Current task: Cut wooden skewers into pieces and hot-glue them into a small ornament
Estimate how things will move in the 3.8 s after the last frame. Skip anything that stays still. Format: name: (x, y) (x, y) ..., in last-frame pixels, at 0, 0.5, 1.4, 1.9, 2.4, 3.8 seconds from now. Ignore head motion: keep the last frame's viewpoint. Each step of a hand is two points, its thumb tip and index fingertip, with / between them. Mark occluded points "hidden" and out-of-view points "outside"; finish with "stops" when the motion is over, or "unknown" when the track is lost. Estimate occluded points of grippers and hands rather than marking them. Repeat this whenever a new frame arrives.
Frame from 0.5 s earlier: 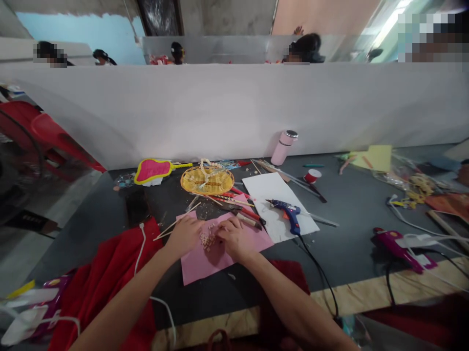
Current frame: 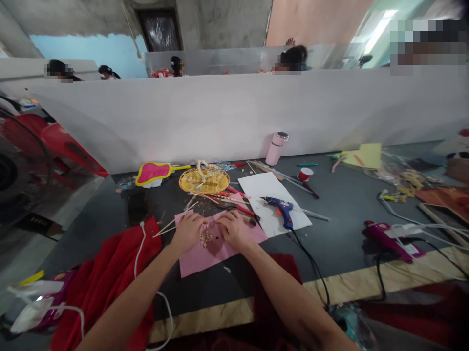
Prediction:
left hand: (200, 226)/(207, 225) (192, 233)/(199, 229) (194, 241)/(205, 234) (201, 241)/(205, 244) (201, 244)/(200, 247) (201, 245)/(201, 242)
right hand: (223, 224)/(215, 223) (216, 231)/(211, 228) (212, 235)/(209, 236) (206, 240)/(201, 241) (205, 245)/(198, 243) (208, 239)/(202, 235)

